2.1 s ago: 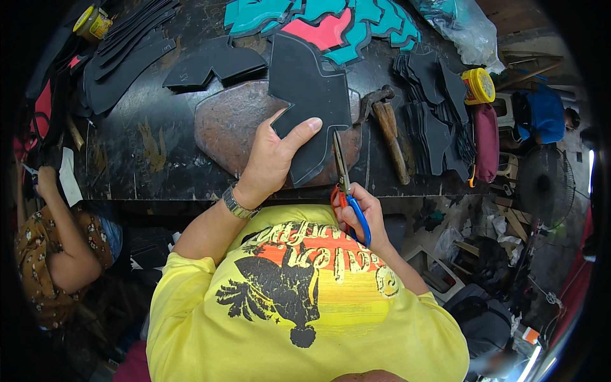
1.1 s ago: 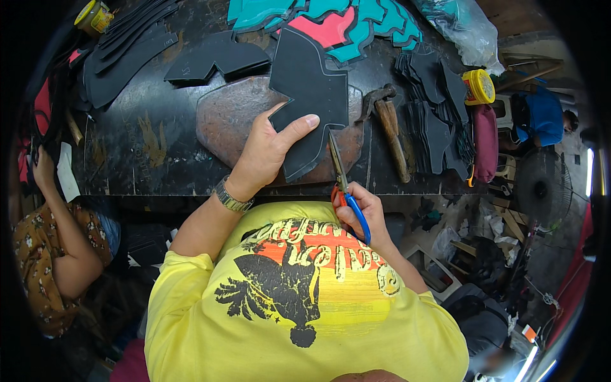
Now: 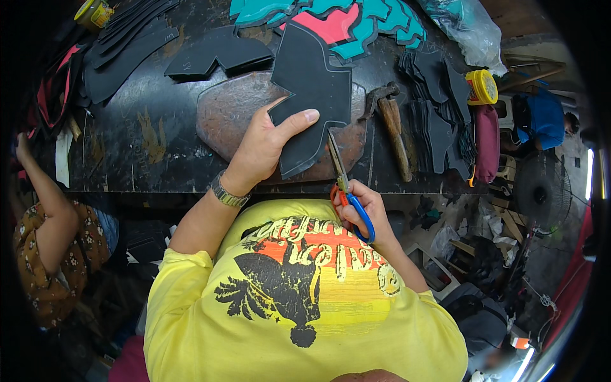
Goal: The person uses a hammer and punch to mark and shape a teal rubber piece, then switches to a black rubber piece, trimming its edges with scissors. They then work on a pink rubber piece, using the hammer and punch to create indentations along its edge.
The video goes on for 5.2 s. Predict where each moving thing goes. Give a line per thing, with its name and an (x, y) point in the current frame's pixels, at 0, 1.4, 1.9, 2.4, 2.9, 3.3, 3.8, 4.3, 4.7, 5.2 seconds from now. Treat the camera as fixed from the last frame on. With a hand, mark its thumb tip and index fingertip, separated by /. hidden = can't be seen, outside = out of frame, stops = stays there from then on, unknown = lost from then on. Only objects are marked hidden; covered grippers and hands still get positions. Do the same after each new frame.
scissors with red and blue handles: (343, 182) (449, 132) (434, 150) (346, 185) stops
black rubber piece with white outline: (311, 91) (342, 151) (312, 104) (291, 102) stops
left hand: (313, 111)/(318, 107) (295, 124)/(327, 114) (320, 131)/(321, 126) (295, 123)/(300, 109) (296, 122)/(308, 115) stops
right hand: (333, 209)/(337, 200) (397, 146)/(415, 125) (380, 170)/(388, 143) (341, 215)/(341, 201) (342, 215)/(343, 203) (342, 215)/(344, 204) (341, 215)/(343, 205) (340, 216)/(342, 203) stops

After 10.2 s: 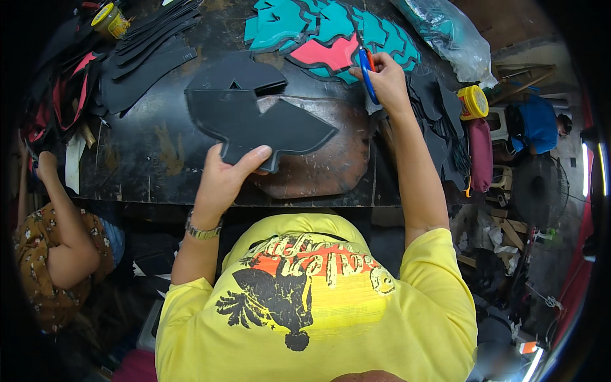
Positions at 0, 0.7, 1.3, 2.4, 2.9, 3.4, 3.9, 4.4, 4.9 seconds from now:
scissors with red and blue handles: (365, 63) (317, 58) (316, 60) (367, 39) (439, 72) (408, 135) (366, 193) (356, 197) (346, 196)
black rubber piece with white outline: (254, 126) (230, 121) stops
pink rubber piece with black backing: (327, 53) (323, 52) (328, 56) (362, 42) (407, 105) (339, 108) (349, 116) (343, 126) (322, 112)
left hand: (262, 148)/(266, 144) (239, 121)/(225, 91) (333, 121)/(321, 90) (340, 111)/(321, 86) (333, 67)/(336, 64) (324, 118)/(327, 109) (339, 137)/(341, 128) (335, 143)/(336, 140) (324, 144)/(320, 130)
right hand: (348, 69)/(364, 64) (329, 70)/(335, 55) (326, 69)/(334, 54) (358, 49)/(367, 37) (410, 98)/(410, 74) (388, 153)/(383, 137) (358, 212)/(352, 205) (344, 218)/(346, 212) (338, 214)/(336, 215)

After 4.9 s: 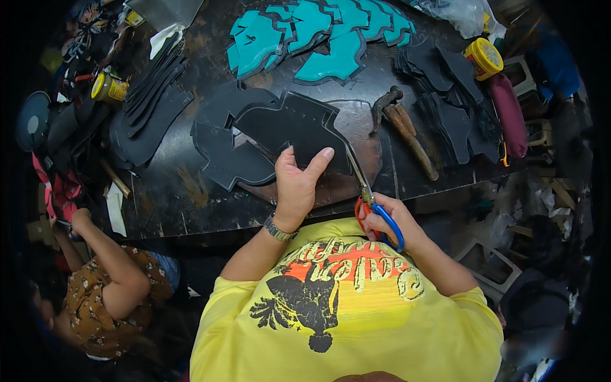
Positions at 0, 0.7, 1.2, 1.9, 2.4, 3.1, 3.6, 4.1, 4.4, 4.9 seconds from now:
scissors with red and blue handles: (367, 196) (379, 196) (376, 200) stops
pink rubber piece with black backing: (296, 129) (321, 127) (318, 135) (313, 135) stops
left hand: (327, 150)/(321, 137) (334, 152)/(336, 141) (335, 154)/(337, 143) (331, 153)/(336, 149) (328, 154)/(333, 144) (327, 152)/(332, 146) (327, 154)/(331, 146) stops
right hand: (361, 216)/(361, 216) (369, 224)/(372, 213) (368, 227)/(370, 215) (371, 223)/(372, 214) (367, 224)/(371, 216) stops

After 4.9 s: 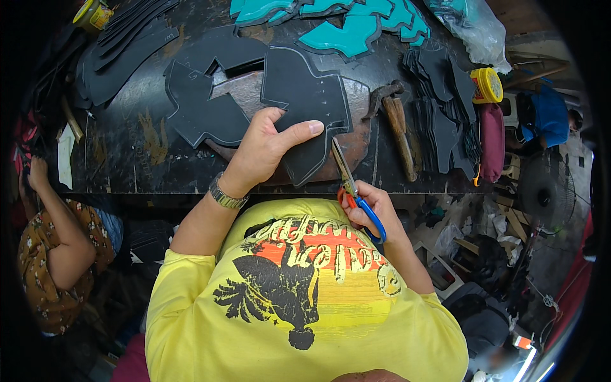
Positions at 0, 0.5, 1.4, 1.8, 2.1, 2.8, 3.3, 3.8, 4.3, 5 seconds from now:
scissors with red and blue handles: (349, 187) (350, 187) (356, 189) (433, 123) (436, 132) (354, 190) (353, 186) stops
pink rubber piece with black backing: (305, 100) (306, 100) (296, 98) (353, 164) (340, 109) (305, 104) stops
left hand: (312, 127)/(317, 119) (315, 124)/(318, 121) (310, 121)/(316, 119) (327, 190)/(326, 174) (303, 146)/(342, 133) (306, 125)/(309, 106) (308, 121)/(318, 114) stops
right hand: (339, 214)/(345, 204) (340, 216)/(347, 204) (350, 211)/(353, 199) (395, 150)/(397, 122) (392, 141)/(394, 116) (344, 215)/(349, 204) (346, 212)/(349, 202) (350, 209)/(348, 203) (347, 211)/(348, 201) (344, 213)/(346, 201)

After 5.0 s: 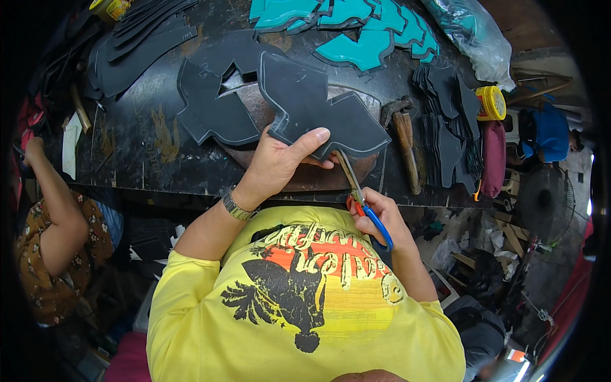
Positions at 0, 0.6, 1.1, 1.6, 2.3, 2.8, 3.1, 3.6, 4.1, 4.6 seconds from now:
scissors with red and blue handles: (358, 196) (356, 196) (354, 196) (355, 195) (395, 186) (356, 34) stops
pink rubber piece with black backing: (319, 113) (317, 112) (315, 112) (316, 111) (303, 104) (315, 133) (327, 140) (342, 158) (346, 166) (330, 174)
left hand: (322, 132)/(332, 128) (320, 132)/(330, 129) (320, 132)/(328, 127) (320, 129)/(328, 125) (307, 116)/(317, 118) (317, 157)/(323, 148) (319, 163)/(328, 149) (339, 191)/(345, 176) (345, 208)/(350, 190) (329, 144)/(324, 118)
right hand: (352, 222)/(352, 211) (345, 224)/(354, 213) (344, 223)/(353, 212) (343, 221)/(355, 211) (372, 210)/(392, 189) (349, 53)/(373, 39) (350, 87)/(354, 41) (366, 161)/(388, 122) (361, 173)/(364, 154) (339, 159)/(335, 157)

